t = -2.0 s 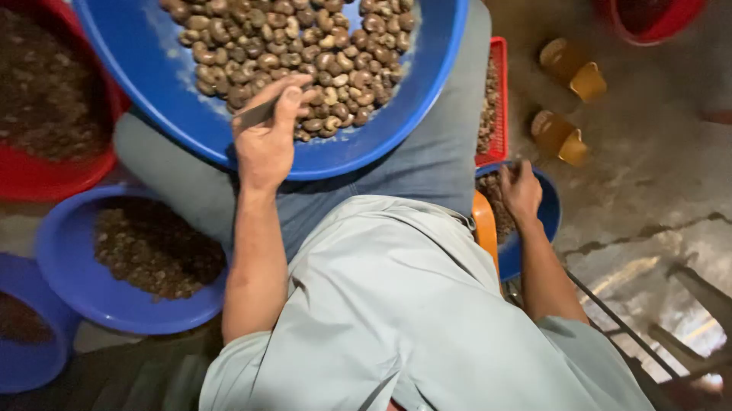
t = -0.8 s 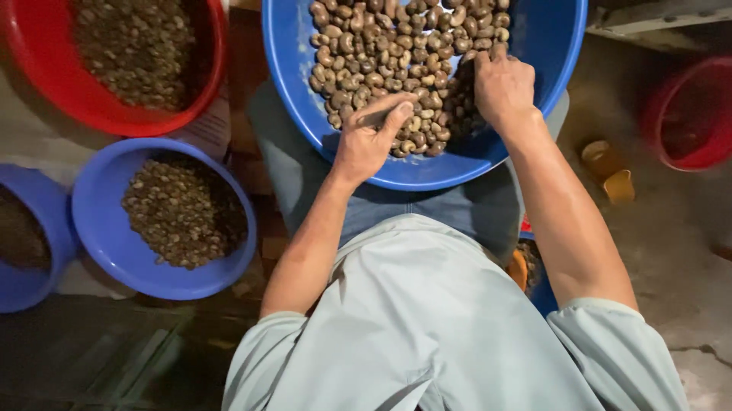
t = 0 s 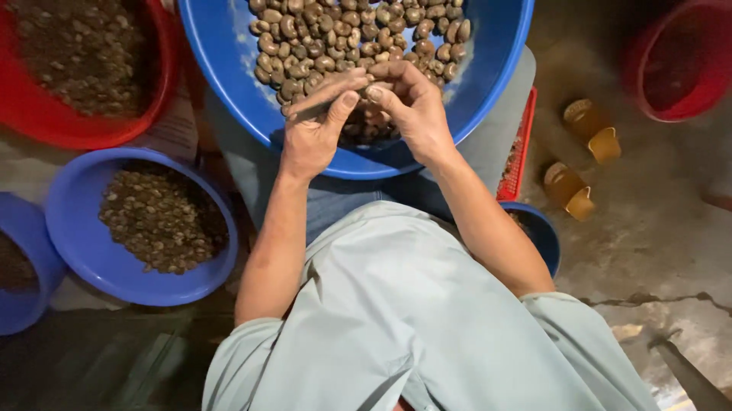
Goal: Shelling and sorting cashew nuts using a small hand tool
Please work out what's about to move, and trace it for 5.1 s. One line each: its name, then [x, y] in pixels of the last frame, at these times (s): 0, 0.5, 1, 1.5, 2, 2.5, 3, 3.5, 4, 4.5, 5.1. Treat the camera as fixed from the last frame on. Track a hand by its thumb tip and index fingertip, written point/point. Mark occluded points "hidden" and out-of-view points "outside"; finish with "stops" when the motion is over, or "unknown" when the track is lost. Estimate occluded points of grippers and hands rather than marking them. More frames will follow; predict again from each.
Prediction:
cashew nut: [369, 87] [371, 83] [372, 82] [369, 82] [456, 81] hidden hidden hidden hidden hidden hidden
left hand: [354, 95]/[367, 84] [357, 95]/[370, 80] [355, 90]/[366, 78] [349, 89]/[363, 75] [344, 82]/[357, 72] [348, 92]/[359, 78] [351, 90]/[359, 80] [349, 94]/[358, 81] [357, 99]/[368, 86] [362, 101]/[371, 87] [357, 100]/[367, 91]
right hand: [373, 89]/[376, 77] [373, 92]/[376, 69] [373, 93]/[373, 73] [374, 89]/[366, 81] [456, 91]/[455, 78] [517, 210]/[527, 222] [520, 116]/[521, 100] [439, 88]/[435, 77] [374, 95]/[373, 69] [378, 100]/[381, 77] [373, 102]/[382, 90]

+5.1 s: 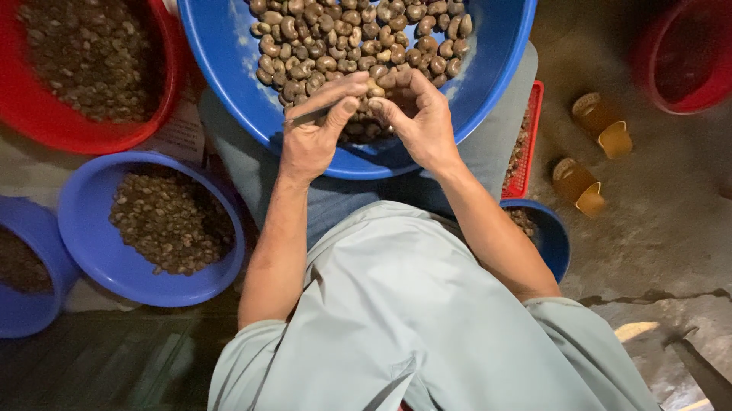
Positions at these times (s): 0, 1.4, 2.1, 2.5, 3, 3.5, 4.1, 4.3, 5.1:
cashew nut: hidden hidden hidden [384, 76] [374, 89] [375, 95] [369, 93] [380, 79] [485, 90]
right hand: [372, 101]/[380, 89] [538, 197]/[558, 193] [428, 83]/[424, 70] [391, 75]/[390, 72] [372, 99]/[378, 75] [366, 105]/[379, 85] [379, 95]/[373, 99] [384, 87]/[372, 100] [486, 95]/[479, 89]

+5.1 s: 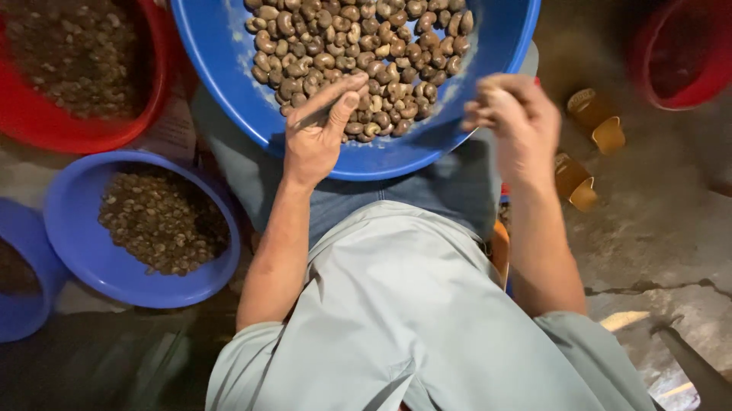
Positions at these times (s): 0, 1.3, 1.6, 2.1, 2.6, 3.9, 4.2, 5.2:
cashew nut: hidden hidden hidden hidden [378, 74] [376, 91] [377, 89] [374, 100]
left hand: [355, 100]/[362, 81] [348, 94]/[357, 80] [346, 97]/[354, 79] [351, 98]/[358, 83] [353, 106]/[366, 88] [361, 100]/[369, 86] [355, 97]/[363, 83] [367, 99]/[378, 84]
right hand: [488, 95]/[481, 88] [404, 39]/[411, 21] [409, 32]/[410, 21] [399, 48]/[394, 16] [380, 86]/[375, 72] [382, 99]/[370, 76] [381, 101]/[372, 76] [373, 109]/[369, 89]

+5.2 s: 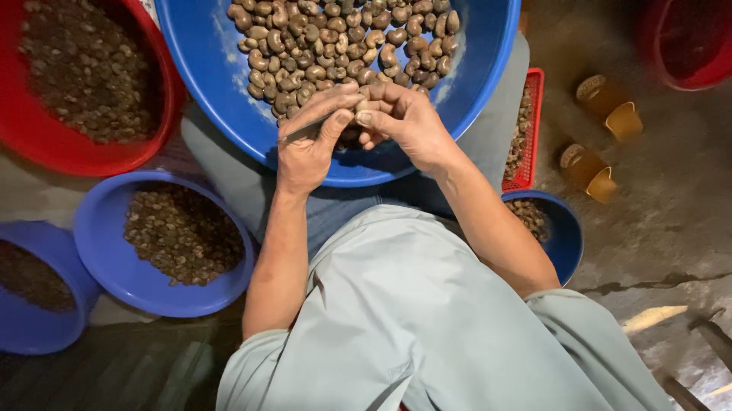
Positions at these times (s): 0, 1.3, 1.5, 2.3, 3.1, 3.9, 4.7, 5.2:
left hand: [348, 108]/[357, 93] [343, 102]/[353, 91] [340, 104]/[347, 93] [326, 102]/[332, 85] [341, 109]/[352, 90] [337, 112]/[348, 100] [347, 116]/[353, 100] [337, 110]/[347, 97]
right hand: [358, 117]/[354, 97] [544, 172]/[556, 169] [538, 93]/[539, 77] [410, 37]/[418, 4] [359, 104]/[359, 85] [356, 112]/[370, 99] [354, 111]/[362, 95] [360, 111]/[364, 89]

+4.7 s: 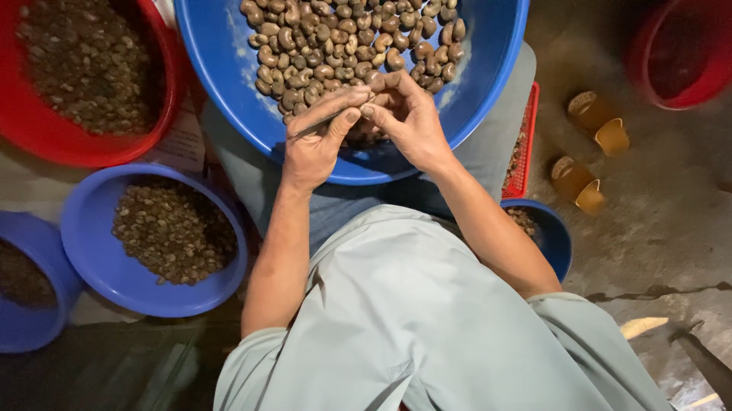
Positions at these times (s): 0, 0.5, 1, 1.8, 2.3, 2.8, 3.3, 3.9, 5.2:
cashew nut: [368, 98] [371, 99] [524, 108] hidden hidden hidden hidden hidden hidden
left hand: [357, 112]/[364, 97] [348, 105]/[358, 93] [345, 95]/[354, 82] [351, 97]/[358, 86] [342, 98]/[352, 87] [342, 98]/[351, 85] [356, 104]/[365, 90] [358, 109]/[367, 95] [352, 106]/[366, 93]
right hand: [364, 108]/[371, 93] [369, 108]/[373, 87] [516, 111]/[530, 99] [545, 129]/[552, 113] [376, 23]/[383, 1] [381, 31]/[386, 14] [372, 96]/[372, 83] [381, 93]/[375, 71] [382, 95]/[369, 79]

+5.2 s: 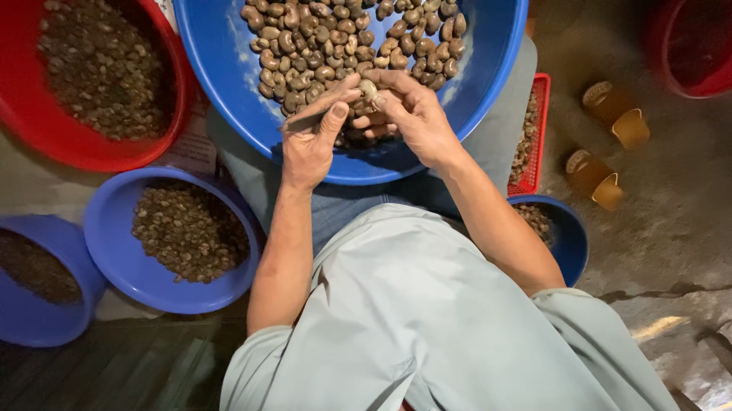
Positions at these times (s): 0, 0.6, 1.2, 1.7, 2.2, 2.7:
cashew nut: [368, 90] [366, 97] [365, 99] [366, 97] [453, 92] hidden
right hand: [376, 95]/[364, 79] [371, 103]/[365, 85] [371, 105]/[366, 92] [370, 107]/[376, 92] [451, 93]/[458, 85] [540, 198]/[548, 200]

